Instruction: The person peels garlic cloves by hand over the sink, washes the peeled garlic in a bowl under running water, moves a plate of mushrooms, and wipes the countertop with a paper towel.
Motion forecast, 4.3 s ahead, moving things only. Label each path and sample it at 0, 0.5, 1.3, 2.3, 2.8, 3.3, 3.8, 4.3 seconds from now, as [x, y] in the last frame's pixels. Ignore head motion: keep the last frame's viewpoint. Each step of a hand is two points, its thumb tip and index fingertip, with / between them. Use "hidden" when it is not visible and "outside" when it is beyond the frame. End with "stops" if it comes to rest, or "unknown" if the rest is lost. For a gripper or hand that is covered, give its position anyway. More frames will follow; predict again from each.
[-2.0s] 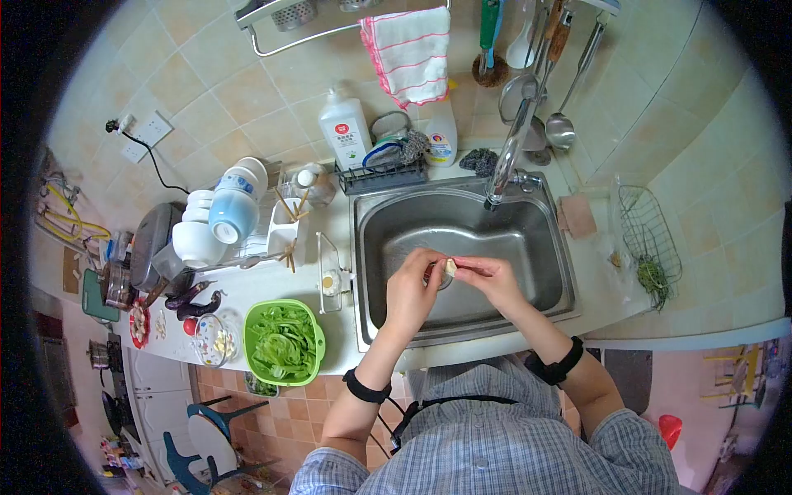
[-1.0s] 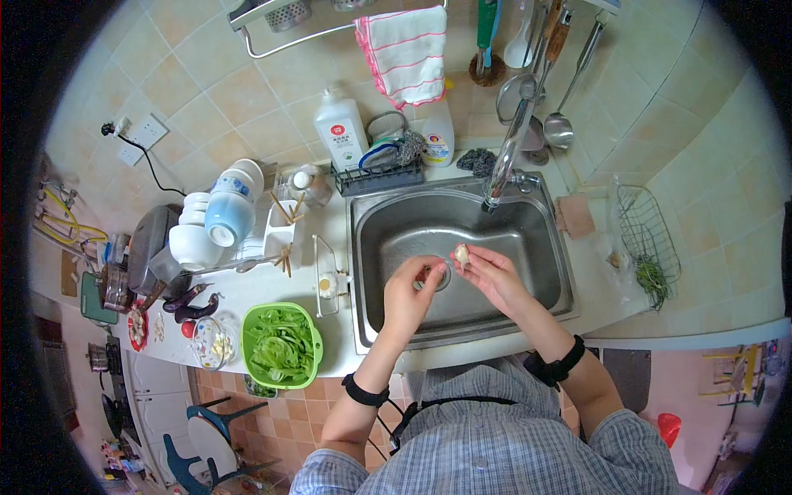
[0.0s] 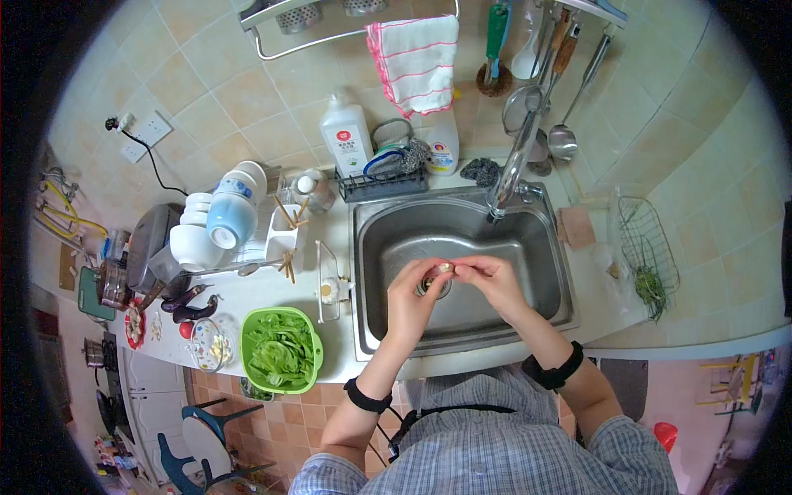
garlic clove: [447, 267] [450, 274] [448, 275] [447, 280] [419, 300] [360, 364] [264, 466] [218, 467]
left hand: [446, 276]/[442, 262] [453, 283]/[447, 268] [438, 281]/[440, 269] [437, 284]/[439, 277] [408, 305]/[407, 299] [354, 369]/[350, 366] [263, 472]/[261, 467] [214, 471]/[213, 469]
right hand: [458, 272]/[453, 267] [461, 267]/[452, 265] [456, 280]/[452, 269] [456, 288]/[452, 277] [428, 306]/[425, 295] [371, 365]/[365, 358] [271, 465]/[265, 461] [222, 466]/[219, 462]

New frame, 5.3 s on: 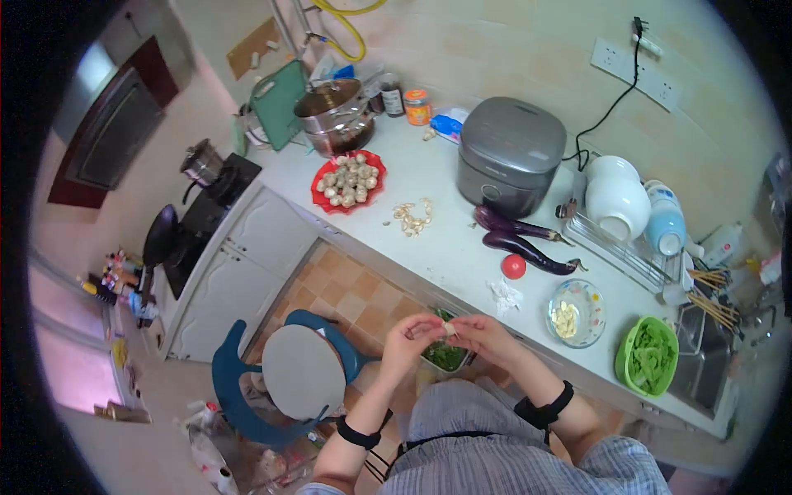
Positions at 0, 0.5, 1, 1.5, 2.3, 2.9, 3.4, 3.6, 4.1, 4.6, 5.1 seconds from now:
garlic clove: [448, 328] [438, 310] [443, 293] [430, 295] [416, 301] [423, 300] [416, 298] [415, 300] [409, 291] [406, 296] [401, 297]
left hand: [440, 332]/[438, 320] [426, 313]/[426, 307] [431, 292]/[433, 287] [421, 292]/[425, 288] [405, 299]/[407, 292] [405, 300]/[405, 297] [407, 305]/[416, 292] [407, 307]/[414, 293] [402, 298]/[409, 286] [396, 295]/[413, 290] [397, 301]/[412, 292]
right hand: [459, 326]/[446, 325] [447, 311]/[438, 307] [448, 302]/[448, 294] [433, 305]/[437, 296] [420, 311]/[423, 302] [431, 308]/[428, 298] [428, 303]/[420, 298] [427, 304]/[419, 302] [424, 299]/[418, 302] [428, 292]/[431, 284] [409, 302]/[413, 284]

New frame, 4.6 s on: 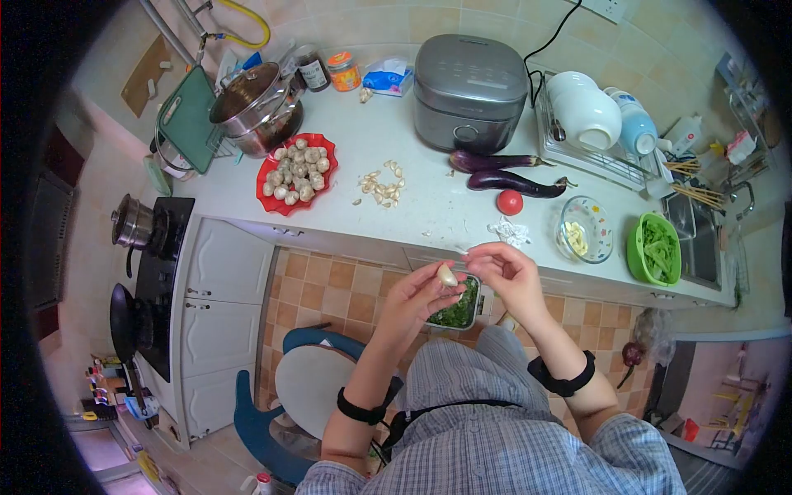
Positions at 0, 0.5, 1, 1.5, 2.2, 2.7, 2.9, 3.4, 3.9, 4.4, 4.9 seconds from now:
garlic clove: [447, 275] [442, 278] [431, 271] [433, 275] [446, 280] [455, 277] [455, 281] [449, 284] [445, 280] [445, 285] [457, 292]
left hand: [437, 278]/[449, 265] [438, 285]/[446, 267] [426, 279]/[430, 258] [426, 281]/[431, 262] [441, 291]/[439, 268] [446, 290]/[446, 274] [440, 284]/[441, 271] [435, 282]/[438, 274] [444, 289]/[444, 273] [432, 282]/[436, 266] [449, 300]/[457, 283]
right hand: [478, 261]/[475, 250] [457, 281]/[453, 258] [454, 287]/[452, 270] [457, 282]/[457, 272] [463, 280]/[458, 270] [458, 294]/[455, 265] [458, 293]/[455, 271] [454, 295]/[450, 277] [453, 295]/[442, 268] [453, 294]/[439, 274] [468, 278]/[453, 295]

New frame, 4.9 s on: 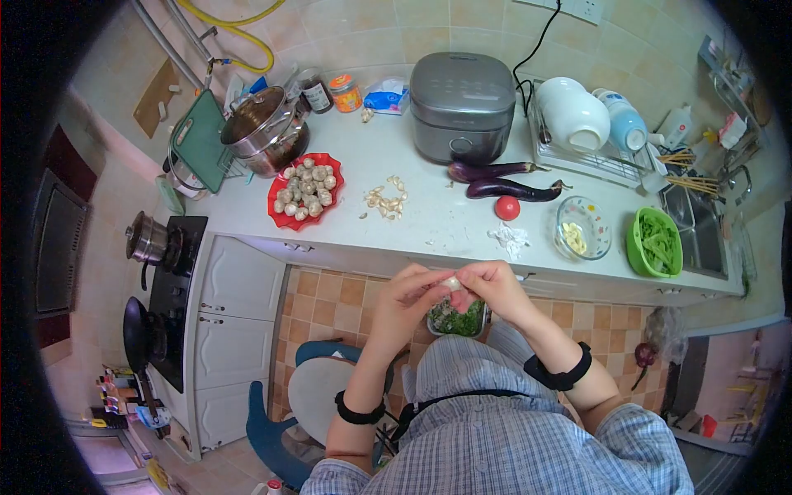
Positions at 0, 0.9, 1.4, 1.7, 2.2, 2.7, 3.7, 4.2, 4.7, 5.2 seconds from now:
garlic clove: [452, 283] [457, 289] [455, 301] [458, 298] [453, 303] [454, 300] [448, 302] [448, 295] [465, 269] [451, 280]
left hand: [444, 290]/[450, 274] [449, 296]/[451, 279] [452, 307]/[456, 290] [449, 306]/[453, 287] [444, 301]/[449, 295] [440, 296]/[445, 290] [443, 304]/[441, 297] [436, 297]/[434, 291] [434, 294]/[431, 290] [450, 294]/[442, 275]
right hand: [460, 270]/[449, 288] [466, 299]/[465, 283] [462, 310]/[463, 293] [464, 307]/[464, 293] [466, 310]/[461, 296] [460, 309]/[457, 292] [460, 304]/[457, 294] [458, 304]/[457, 292] [476, 268]/[461, 262] [465, 276]/[453, 266]

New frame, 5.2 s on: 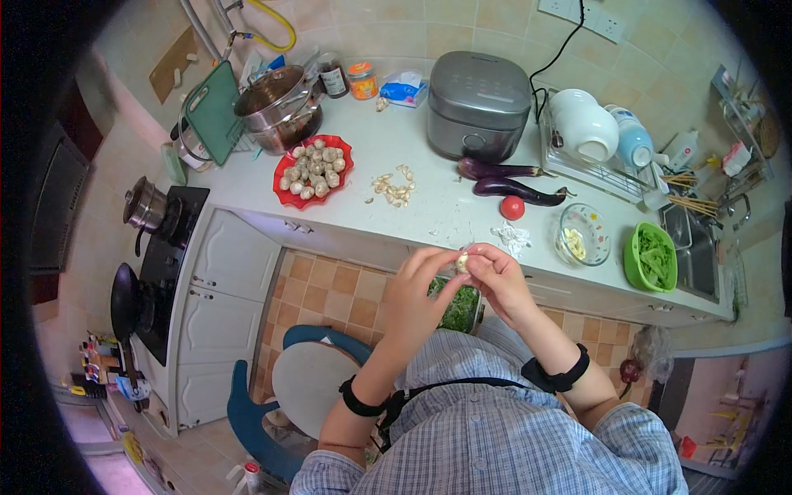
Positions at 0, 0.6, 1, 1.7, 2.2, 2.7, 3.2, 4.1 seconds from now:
left hand: [461, 276]/[455, 256] [454, 277]/[458, 264] [453, 278]/[452, 269] [454, 275]/[453, 266] [453, 275]/[451, 265] [453, 275]/[450, 265] [450, 278]/[447, 277] [452, 274]/[451, 262]
right hand: [476, 260]/[464, 250] [465, 277]/[461, 261] [460, 285]/[466, 261] [458, 285]/[465, 260] [456, 284]/[464, 262] [462, 278]/[463, 255] [463, 280]/[462, 261] [475, 255]/[467, 248]

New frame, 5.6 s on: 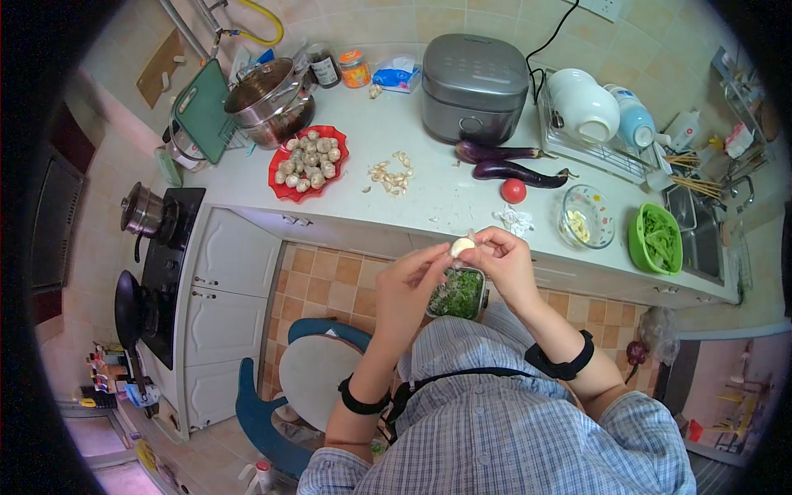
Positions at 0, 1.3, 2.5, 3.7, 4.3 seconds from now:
garlic clove: [462, 246] [454, 263] [455, 253] [450, 259] [456, 263]
left hand: [445, 259]/[449, 250] [446, 271]/[449, 253] [446, 260]/[444, 246] [435, 260]/[434, 256] [447, 268]/[443, 253]
right hand: [463, 253]/[467, 241] [465, 267]/[458, 255] [464, 266]/[459, 248] [460, 274]/[462, 258] [466, 277]/[465, 259]

